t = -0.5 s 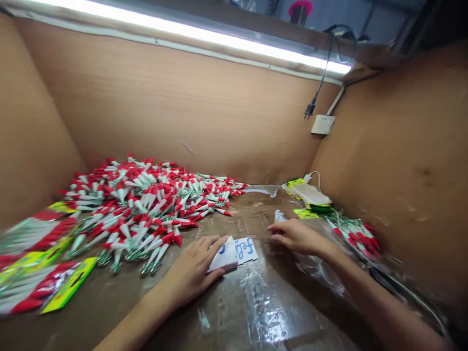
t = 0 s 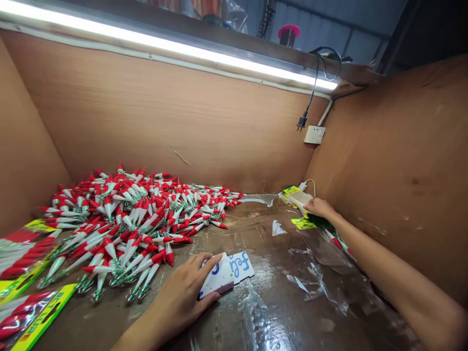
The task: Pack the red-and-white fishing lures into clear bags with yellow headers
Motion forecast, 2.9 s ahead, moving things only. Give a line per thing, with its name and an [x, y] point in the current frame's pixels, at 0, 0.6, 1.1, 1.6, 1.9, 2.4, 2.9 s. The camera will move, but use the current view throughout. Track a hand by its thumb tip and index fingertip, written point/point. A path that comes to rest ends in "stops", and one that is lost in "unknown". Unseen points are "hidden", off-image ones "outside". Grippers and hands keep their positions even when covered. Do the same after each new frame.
white cardboard sleeve with blue lettering: [224, 273] [224, 274] [224, 274] [225, 277] [226, 282] stops
clear bag with yellow header: [301, 200] [306, 203] [325, 187] [318, 247] stops
left hand: [217, 289]/[223, 258] [214, 293]/[223, 259] [211, 297]/[222, 262] [216, 304]/[225, 262] [215, 315]/[224, 265] [213, 320]/[220, 267] [214, 315]/[220, 265]
right hand: [306, 205]/[309, 205] [311, 197]/[314, 199] [339, 175]/[337, 179] [301, 246]/[300, 245] [230, 219]/[227, 219] [214, 196]/[207, 194] [210, 199]/[204, 201]

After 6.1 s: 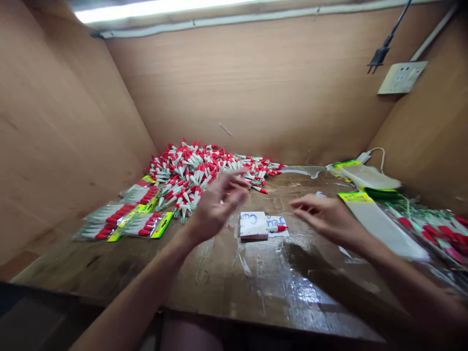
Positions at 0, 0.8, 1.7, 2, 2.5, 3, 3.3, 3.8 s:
red-and-white fishing lure: hidden hidden [264, 171] [276, 181] [282, 198] [280, 201] [270, 202] [256, 214]
left hand: [232, 195]/[232, 191] [258, 243]/[261, 209] [258, 249]/[260, 211] [257, 241]/[257, 206] [254, 234]/[255, 202] [255, 237]/[254, 204] [259, 221]/[257, 203] [262, 219]/[266, 215]
right hand: [296, 214]/[291, 209] [281, 237]/[276, 241] [254, 171]/[256, 175] [281, 187]/[278, 190] [295, 199]/[290, 200] [290, 202]/[286, 208] [277, 207]/[272, 213] [261, 224]/[257, 228]

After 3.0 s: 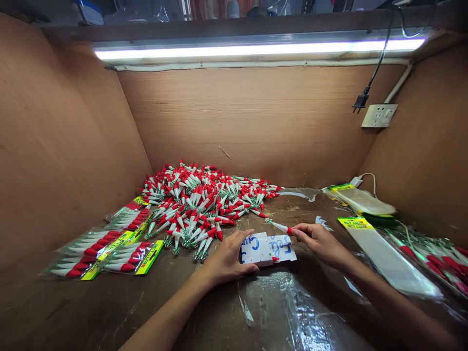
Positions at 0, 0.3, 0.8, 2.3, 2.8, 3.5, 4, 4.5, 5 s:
white cardboard sleeve with blue lettering: [265, 250] [263, 253] [265, 249] [261, 250] [267, 254] [268, 260] stops
red-and-white fishing lure: [282, 228] [272, 231] [259, 244] [281, 227] [277, 248] [276, 261] stops
left hand: [257, 271]/[255, 231] [261, 253]/[258, 231] [266, 251]/[269, 245] [252, 270]/[253, 234] [258, 273]/[263, 233] [262, 284]/[262, 236] [260, 287]/[261, 237] stops
right hand: [292, 230]/[288, 236] [281, 237]/[274, 243] [265, 257]/[259, 260] [290, 234]/[288, 234] [279, 247]/[277, 248] [263, 206]/[260, 207] [247, 205]/[246, 207] [248, 201]/[245, 205] [232, 184]/[237, 186]

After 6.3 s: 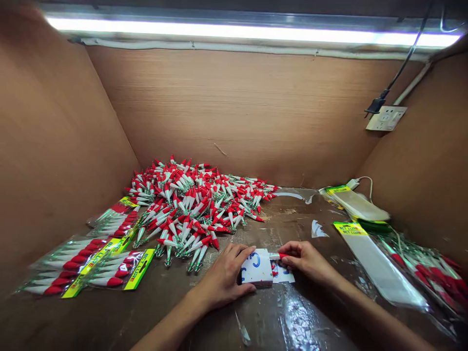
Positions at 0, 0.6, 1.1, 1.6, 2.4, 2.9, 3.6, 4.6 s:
white cardboard sleeve with blue lettering: [264, 268] [261, 271] [260, 274] [259, 275] [261, 272] [261, 274] [273, 283] [257, 286]
red-and-white fishing lure: [276, 256] [277, 272] stops
red-and-white fishing lure: hidden hidden hidden hidden [279, 226] [263, 233] [283, 267] hidden
red-and-white fishing lure: hidden hidden hidden hidden [271, 233] [271, 235] [270, 238] [252, 251]
left hand: [254, 291]/[259, 248] [253, 299]/[256, 249] [254, 302]/[256, 251] [254, 302]/[256, 251] [255, 296]/[255, 247] [256, 292]/[254, 245] [263, 307]/[262, 255] [250, 255]/[252, 247]
right hand: [280, 259]/[279, 256] [247, 214]/[239, 216] [244, 221]/[237, 223] [233, 228]/[233, 228] [280, 230]/[276, 228] [267, 240]/[259, 237] [283, 268]/[279, 267] [248, 263]/[259, 270]

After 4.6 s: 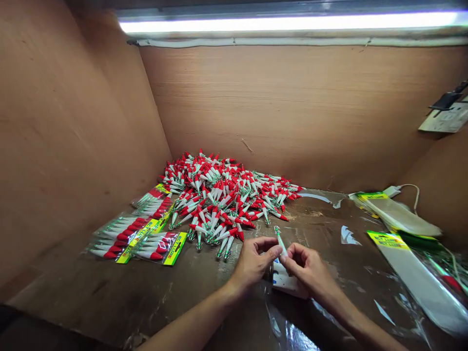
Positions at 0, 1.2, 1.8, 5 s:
white cardboard sleeve with blue lettering: [287, 279] [302, 277] [303, 273] [312, 274]
clear bag with yellow header: [418, 279] [418, 279] [418, 279] [410, 266]
red-and-white fishing lure: [282, 245] [325, 252] [312, 260] [319, 263]
left hand: [283, 248]/[282, 241] [284, 298]/[294, 260] [286, 292]/[294, 261] [270, 220]/[251, 181]
right hand: [279, 256]/[289, 264] [336, 259]/[336, 261] [314, 261]/[305, 256] [411, 268]/[419, 261]

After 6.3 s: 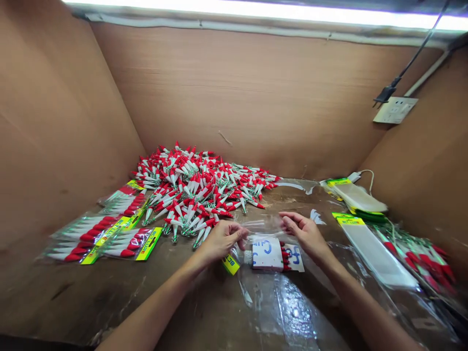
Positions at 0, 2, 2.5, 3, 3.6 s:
white cardboard sleeve with blue lettering: [275, 255] [313, 280] [287, 274] [283, 273] [277, 268]
clear bag with yellow header: [262, 234] [254, 249] [244, 246] [237, 249] [239, 248]
left hand: [250, 230]/[246, 241] [266, 275]/[263, 262] [279, 300]/[275, 254] [266, 269]/[265, 265] [274, 275]/[269, 278]
right hand: [283, 221]/[278, 218] [343, 310]/[321, 261] [314, 301]/[294, 254] [311, 299]/[292, 253] [299, 296]/[283, 252]

